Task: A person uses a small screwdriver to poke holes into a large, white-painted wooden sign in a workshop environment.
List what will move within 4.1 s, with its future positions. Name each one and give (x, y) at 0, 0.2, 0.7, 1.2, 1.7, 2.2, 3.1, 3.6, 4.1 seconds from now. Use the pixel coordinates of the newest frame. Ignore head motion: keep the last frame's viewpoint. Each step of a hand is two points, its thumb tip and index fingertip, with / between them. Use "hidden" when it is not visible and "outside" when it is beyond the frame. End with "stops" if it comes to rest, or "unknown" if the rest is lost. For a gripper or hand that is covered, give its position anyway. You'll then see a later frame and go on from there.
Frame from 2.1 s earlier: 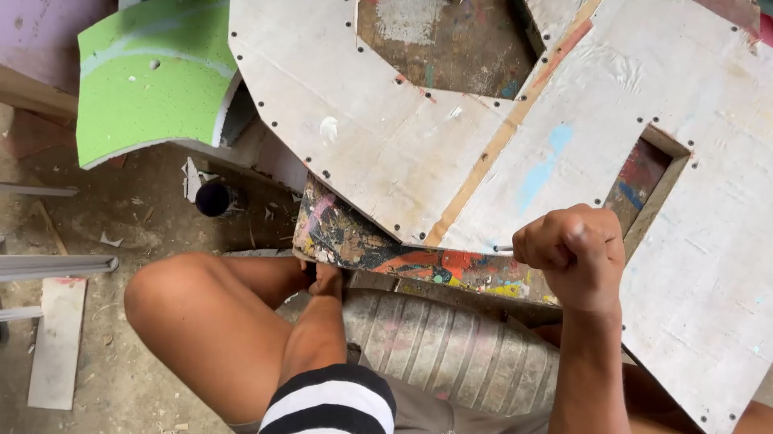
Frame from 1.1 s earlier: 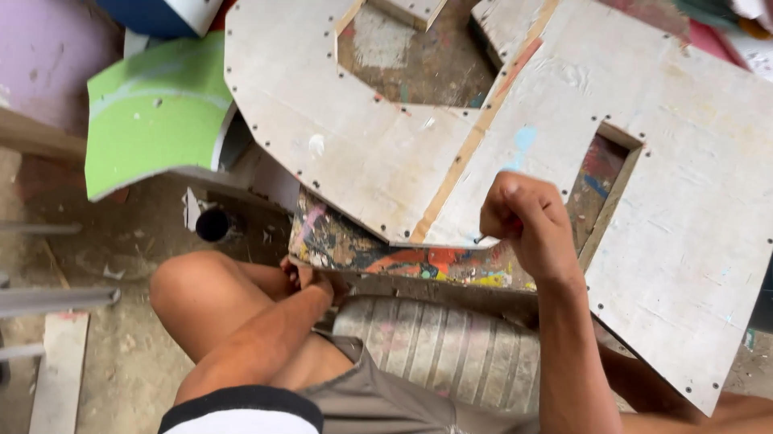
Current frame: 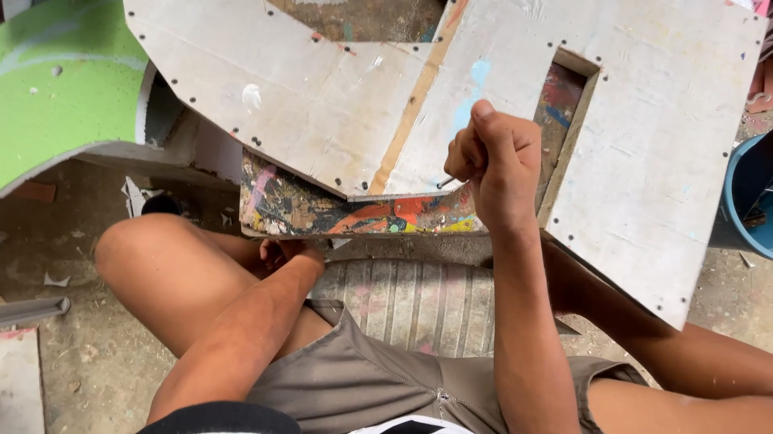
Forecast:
small red-handled screwdriver: (452, 180) (448, 179) (446, 190) (470, 201) (473, 187) (477, 173) (464, 173) (457, 173) (517, 157)
left hand: (292, 267)/(290, 261) (293, 265)/(290, 260) (292, 253)/(288, 252) (316, 250)/(310, 254) (350, 259)/(344, 258) (359, 248)/(347, 251) (359, 248)/(347, 257) (366, 249)/(354, 255) (368, 245)/(356, 249)
right hand: (486, 106)/(487, 169) (474, 103)/(481, 165) (467, 120)/(471, 176) (500, 129)/(495, 192) (463, 134)/(472, 194) (439, 142)/(455, 197) (463, 136)/(470, 190) (493, 130)/(482, 183) (575, 130)/(523, 152)

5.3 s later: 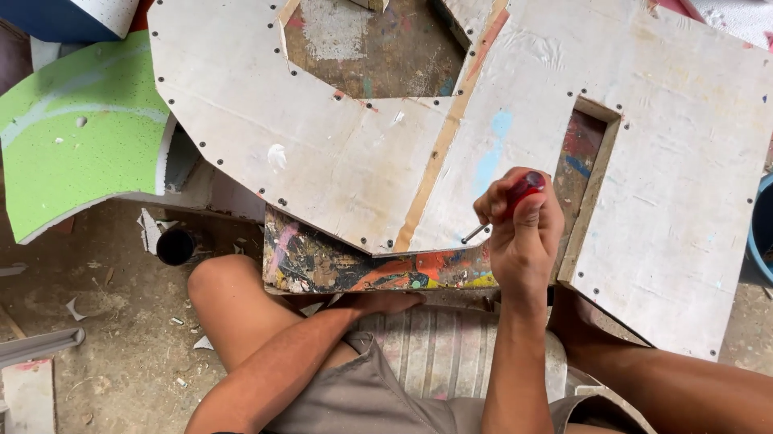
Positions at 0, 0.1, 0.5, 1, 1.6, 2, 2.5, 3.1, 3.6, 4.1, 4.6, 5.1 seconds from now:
small red-handled screwdriver: (510, 201) (501, 199) (499, 217) (500, 220) (523, 213) (522, 215) (496, 226) (500, 221) (484, 220) (493, 220) (489, 209) (484, 213)
left hand: (428, 298)/(421, 289) (427, 305)/(419, 289) (425, 302)/(415, 284) (423, 304)/(418, 290) (418, 294)/(411, 296) (419, 295)/(414, 301) (402, 312)/(419, 286) (407, 300)/(419, 277) (420, 296)/(421, 274) (418, 298)/(417, 293) (438, 295)/(432, 305) (450, 224)/(445, 241)
right hand: (541, 196)/(499, 187) (536, 190)/(487, 195) (537, 195)/(485, 211) (555, 217)/(491, 222) (581, 212)/(527, 210) (561, 209)/(522, 211) (504, 223)/(494, 214) (536, 188)/(484, 222) (517, 210)/(480, 211) (531, 231)/(496, 212) (535, 200)/(472, 214) (530, 191)/(462, 220)

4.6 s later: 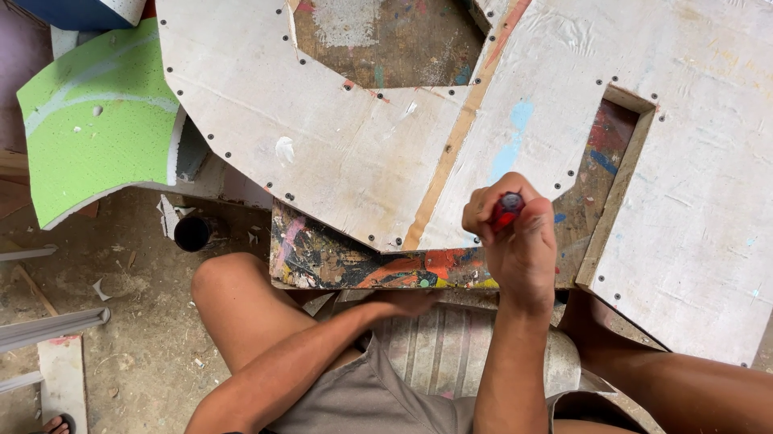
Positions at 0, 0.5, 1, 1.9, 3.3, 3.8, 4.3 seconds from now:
small red-handled screwdriver: (504, 212) (498, 216) (504, 210) (525, 228) (548, 231) (525, 232) (542, 230)
left hand: (450, 292)/(443, 302) (460, 229)/(455, 244) (479, 226)/(498, 193) (483, 233)/(510, 210) (396, 251)/(396, 239) (374, 245)/(394, 226) (476, 246)/(468, 221)
right hand: (555, 205)/(485, 216) (550, 194)/(474, 223) (533, 221)/(516, 196) (519, 235)/(541, 210) (557, 237)/(589, 210) (541, 238)/(561, 210) (544, 221)/(590, 240)

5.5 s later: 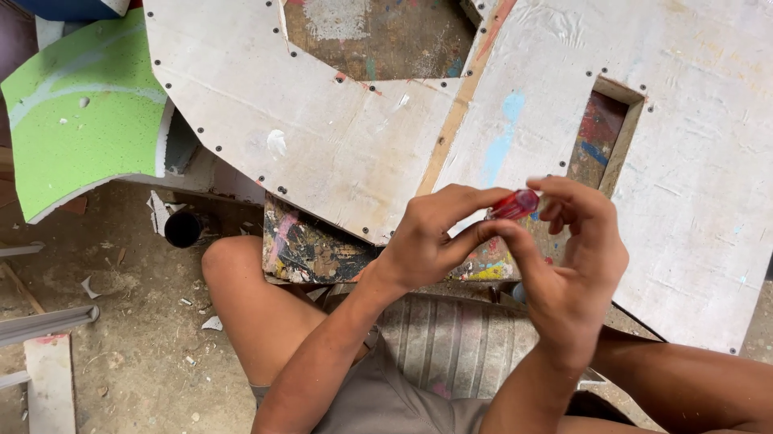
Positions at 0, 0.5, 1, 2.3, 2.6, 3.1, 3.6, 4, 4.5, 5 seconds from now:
small red-handled screwdriver: (510, 207) (511, 214) (501, 221) (508, 230) (512, 219) (519, 221) (518, 209) (525, 213) (534, 217) hidden
left hand: (501, 230)/(511, 197) (508, 234)/(511, 202) (500, 237)/(525, 197) (496, 241)/(522, 216) (497, 225)/(521, 211) (511, 232)/(542, 180) (545, 174)/(523, 224) (537, 193)/(544, 219) (562, 184)/(528, 235) (564, 198)/(562, 221)
right hand: (510, 220)/(547, 187) (496, 208)/(529, 209) (524, 223)/(524, 198) (512, 240)/(508, 193) (513, 223)/(518, 202) (513, 242)/(555, 199) (613, 218)/(590, 222) (628, 222)/(604, 226) (636, 221)/(612, 229) (645, 223)/(620, 229)

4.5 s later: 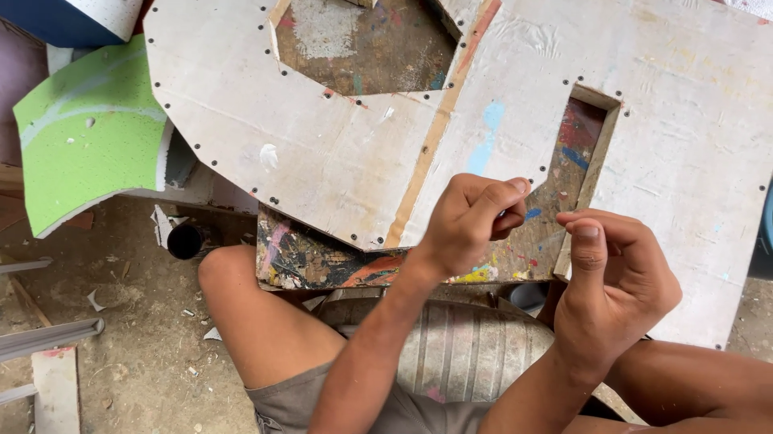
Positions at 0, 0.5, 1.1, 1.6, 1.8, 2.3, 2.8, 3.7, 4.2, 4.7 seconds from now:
left hand: (522, 186)/(496, 235) (523, 199)/(526, 221) (528, 193)/(485, 238) (533, 213)/(479, 226) (532, 221)/(476, 225) (497, 207)/(477, 246) (541, 202)/(492, 237) (517, 198)/(510, 247) (534, 199)/(485, 241) (534, 224)/(471, 228)
right hand: (590, 218)/(573, 226) (599, 220)/(580, 227) (570, 215)/(554, 223) (577, 215)/(561, 224) (583, 213)/(567, 223) (589, 220)/(570, 227) (579, 216)/(560, 224) (612, 224)/(588, 229) (594, 216)/(572, 223) (604, 202)/(585, 211)

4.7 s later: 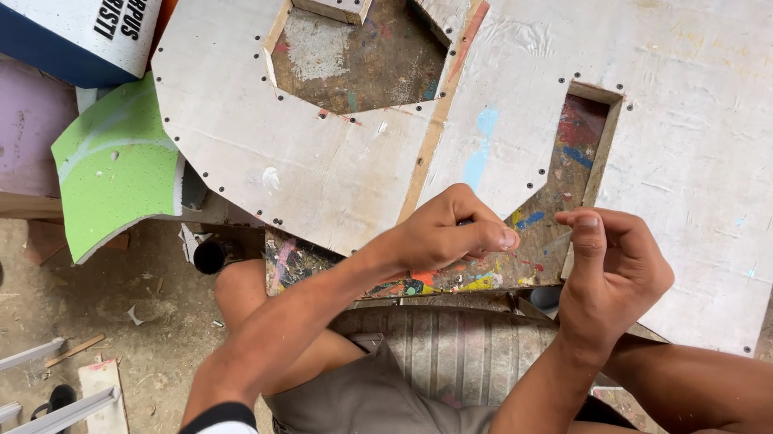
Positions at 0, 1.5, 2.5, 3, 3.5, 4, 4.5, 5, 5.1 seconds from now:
small red-handled screwdriver: hidden (326, 273) (333, 252) (357, 257) (343, 251) (346, 254) (338, 271) (341, 259) (351, 254)
left hand: (515, 239)/(452, 244) (308, 244)/(332, 274) (305, 210)/(345, 243) (306, 234)/(379, 244) (307, 248)/(349, 230) (302, 248)/(367, 248) (308, 273)/(360, 271) (310, 243)/(365, 253) (318, 242)/(370, 245)
right hand: (591, 210)/(575, 219) (500, 200)/(483, 215) (480, 208)/(469, 225) (483, 205)/(471, 226) (509, 209)/(494, 218) (423, 278)/(422, 275) (373, 291)/(362, 304) (350, 288)/(349, 292) (352, 287)/(344, 294)

